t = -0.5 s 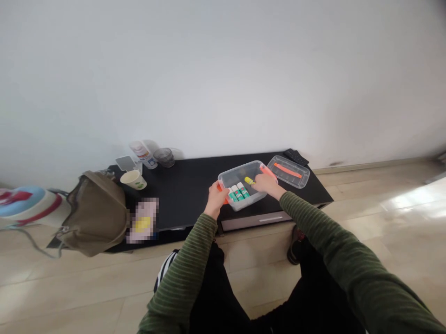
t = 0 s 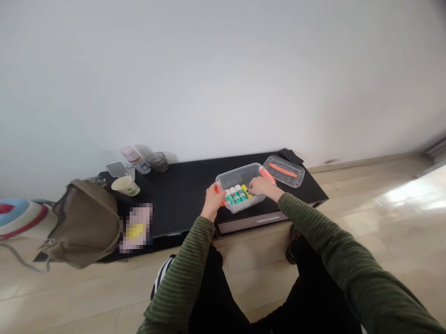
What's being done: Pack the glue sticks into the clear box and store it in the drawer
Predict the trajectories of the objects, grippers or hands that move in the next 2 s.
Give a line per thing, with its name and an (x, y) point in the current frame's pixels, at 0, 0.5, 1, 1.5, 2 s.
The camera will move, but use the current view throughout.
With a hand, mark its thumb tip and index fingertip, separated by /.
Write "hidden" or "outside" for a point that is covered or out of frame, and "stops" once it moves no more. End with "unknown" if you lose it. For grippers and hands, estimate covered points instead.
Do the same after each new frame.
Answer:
yellow glue stick: (245, 190) (266, 185) stops
clear lid with orange handle: (283, 172) (283, 172) (284, 171) (293, 155) (260, 174)
clear plastic box with orange latches: (242, 187) (247, 187) (252, 185) (253, 186) (253, 189)
left hand: (226, 191)/(224, 185) (229, 188)/(226, 184) (233, 180)/(229, 180) (234, 178)/(231, 180) (229, 177)/(231, 182)
right hand: (250, 192)/(251, 191) (305, 186)/(299, 180) (295, 187)/(293, 189) (323, 162)/(318, 159) (284, 162)/(283, 166)

